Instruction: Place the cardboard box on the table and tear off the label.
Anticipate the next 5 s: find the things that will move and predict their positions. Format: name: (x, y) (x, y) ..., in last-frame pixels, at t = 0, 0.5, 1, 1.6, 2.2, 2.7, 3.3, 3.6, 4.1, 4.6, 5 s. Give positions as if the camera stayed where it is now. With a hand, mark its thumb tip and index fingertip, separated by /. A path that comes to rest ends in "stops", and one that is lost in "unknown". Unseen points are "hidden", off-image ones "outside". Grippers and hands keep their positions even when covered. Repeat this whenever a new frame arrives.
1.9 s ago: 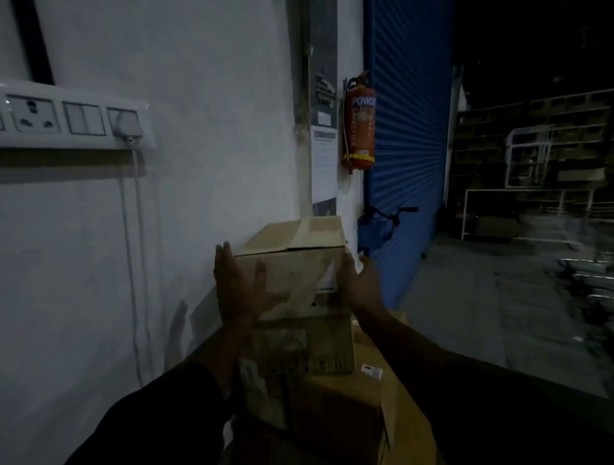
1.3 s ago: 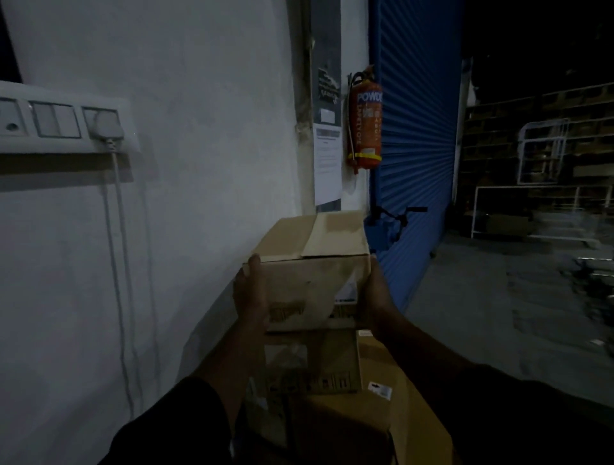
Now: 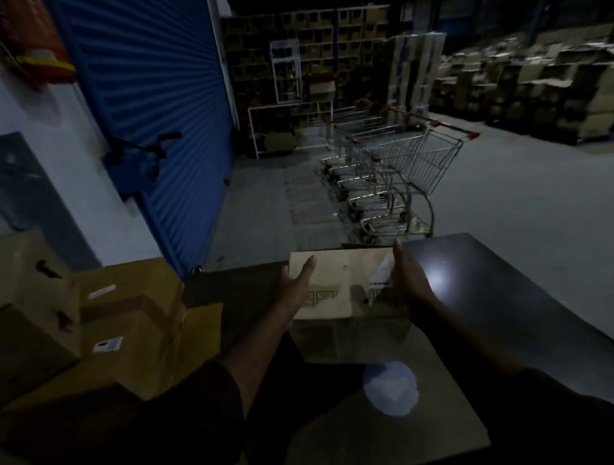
cardboard box with pale torn patches: (347, 302) (365, 296) (357, 332) (348, 267) (340, 266) (354, 301) (367, 293) (365, 281) (365, 276) (368, 292) (367, 296)
left hand: (316, 255)/(306, 265) (310, 253)/(309, 265) (315, 317)/(309, 337) (319, 285)/(302, 274) (303, 273)/(307, 276) (300, 304)/(306, 317) (324, 301)/(309, 301) (321, 297)/(313, 292) (314, 248)/(305, 249) (325, 266)/(312, 259) (325, 264)/(310, 255)
right hand: (396, 240)/(381, 258) (417, 246)/(414, 267) (385, 317)/(397, 332) (377, 280)/(395, 267) (367, 275)/(379, 253) (342, 291)/(329, 261) (402, 296)/(435, 300) (392, 305)/(413, 295) (417, 244)/(437, 241) (387, 283)/(391, 267) (371, 270)/(371, 256)

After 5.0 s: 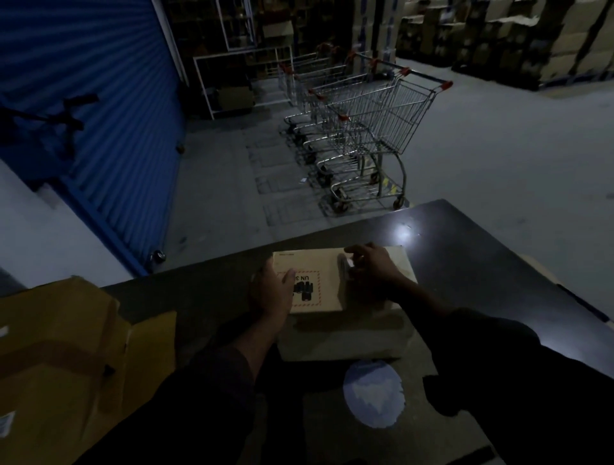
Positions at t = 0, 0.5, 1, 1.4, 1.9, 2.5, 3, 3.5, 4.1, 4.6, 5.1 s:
cardboard box with pale torn patches: (343, 302) (344, 300) (348, 298) (367, 320) stops
small white barcode label: (347, 267) (347, 267) (347, 267) (380, 292) stops
left hand: (291, 267)/(272, 256) (291, 268)/(272, 256) (322, 259)/(283, 242) (357, 268)/(334, 246) (358, 264)/(343, 245) stops
right hand: (347, 270)/(346, 251) (349, 267)/(346, 259) (376, 267)/(389, 249) (403, 277)/(414, 278) (392, 287)/(386, 277) (389, 287)/(384, 277) (385, 286)/(383, 277) (386, 287)/(384, 276) (387, 285)/(388, 281) (387, 283)/(388, 281) (388, 279)/(383, 275)

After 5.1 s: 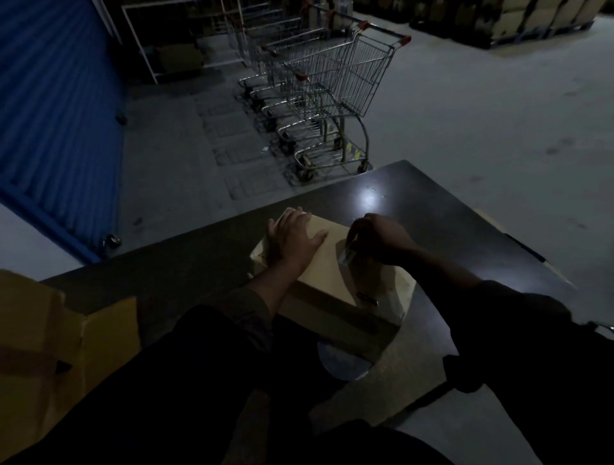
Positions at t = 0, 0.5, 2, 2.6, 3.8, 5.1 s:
cardboard box with pale torn patches: (333, 284) (333, 283) (362, 302) stops
small white barcode label: (346, 255) (347, 255) (374, 286) stops
left hand: (323, 229)/(308, 212) (322, 229)/(308, 212) (376, 244)/(356, 214) stops
right hand: (353, 241)/(349, 238) (350, 238)/(353, 238) (396, 291)/(396, 272) (390, 289)/(387, 277) (390, 286)/(387, 279) (387, 274)/(387, 268)

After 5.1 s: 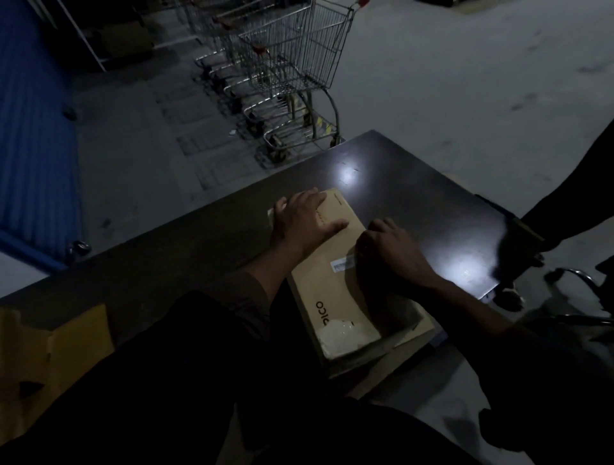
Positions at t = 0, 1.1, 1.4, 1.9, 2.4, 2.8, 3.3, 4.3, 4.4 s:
cardboard box with pale torn patches: (336, 280) (335, 279) (335, 279) (336, 280) (338, 280) (348, 281) (352, 280) (343, 280) (345, 281)
small white barcode label: (343, 264) (343, 264) (342, 264) (345, 264) (388, 247) hidden hidden hidden hidden
left hand: (346, 219)/(323, 191) (344, 219)/(322, 192) (344, 218)/(321, 192) (344, 219)/(321, 192) (345, 220)/(322, 193) (344, 220)/(323, 194) (344, 219)/(322, 194) (299, 247)/(269, 255) (301, 246)/(270, 255)
right hand: (357, 249)/(357, 242) (355, 256)/(358, 254) (354, 256)/(359, 251) (355, 257)/(356, 253) (376, 250)/(392, 240) (455, 298)/(461, 305) (474, 349)/(477, 355) (391, 307)/(399, 306) (379, 301)/(380, 295)

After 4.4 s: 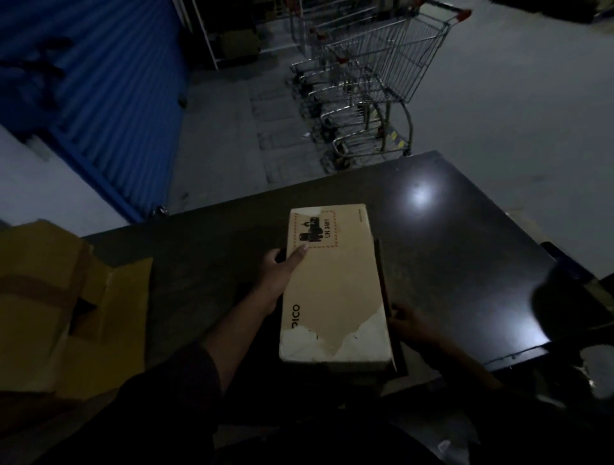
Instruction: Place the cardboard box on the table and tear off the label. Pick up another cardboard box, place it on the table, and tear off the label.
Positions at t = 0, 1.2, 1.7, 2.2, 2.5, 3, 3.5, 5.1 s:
cardboard box with pale torn patches: (334, 289) (356, 257) (433, 230) (446, 212) (407, 219) stops
taped cardboard box with shipping label: hidden hidden hidden hidden outside outside outside (247, 300)
left hand: (304, 246)/(280, 248) (314, 285)/(300, 276) (392, 273)/(378, 256) (349, 271)/(340, 259) (283, 260)/(273, 249) outside outside (165, 292)/(183, 298)
right hand: (378, 323)/(384, 317) (368, 312)/(368, 285) (395, 282)/(388, 255) (393, 249)/(385, 224) (294, 278)/(289, 260) (34, 350)/(20, 327) outside (271, 287)/(280, 296)

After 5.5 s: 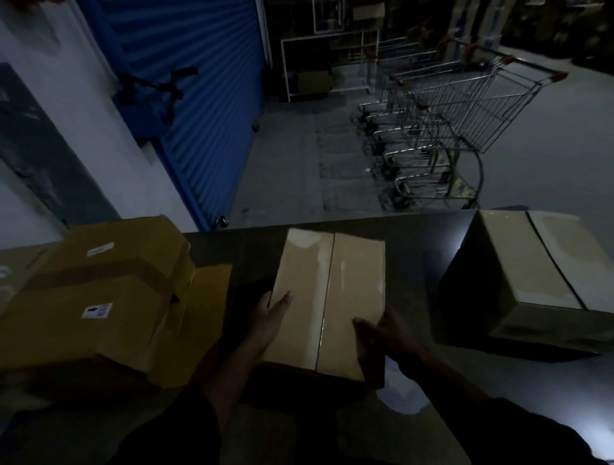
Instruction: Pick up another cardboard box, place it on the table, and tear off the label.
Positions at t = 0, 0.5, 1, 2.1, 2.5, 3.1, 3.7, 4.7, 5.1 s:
taped cardboard box with shipping label: (324, 307) (322, 287) (319, 268) (334, 290) (325, 287) (345, 289) (343, 264) (339, 259) (339, 259)

